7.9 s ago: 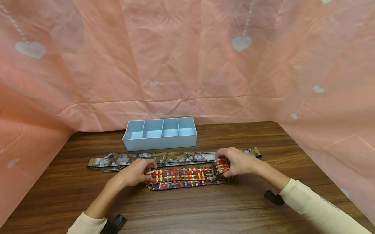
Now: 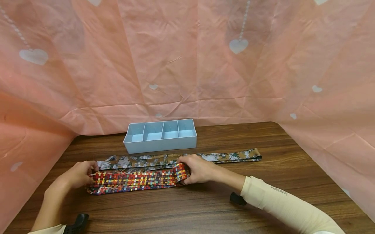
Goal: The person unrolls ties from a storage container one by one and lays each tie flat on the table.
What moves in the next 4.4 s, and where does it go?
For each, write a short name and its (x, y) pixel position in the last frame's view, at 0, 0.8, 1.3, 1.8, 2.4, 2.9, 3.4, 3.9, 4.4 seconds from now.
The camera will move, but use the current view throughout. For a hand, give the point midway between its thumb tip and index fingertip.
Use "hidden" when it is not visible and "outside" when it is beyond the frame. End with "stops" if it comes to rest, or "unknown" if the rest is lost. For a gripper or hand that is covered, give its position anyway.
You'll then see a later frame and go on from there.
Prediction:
right hand: (184, 174) (185, 177) (185, 177) (185, 178) (186, 174) (187, 175) (188, 172) (192, 172) (196, 172)

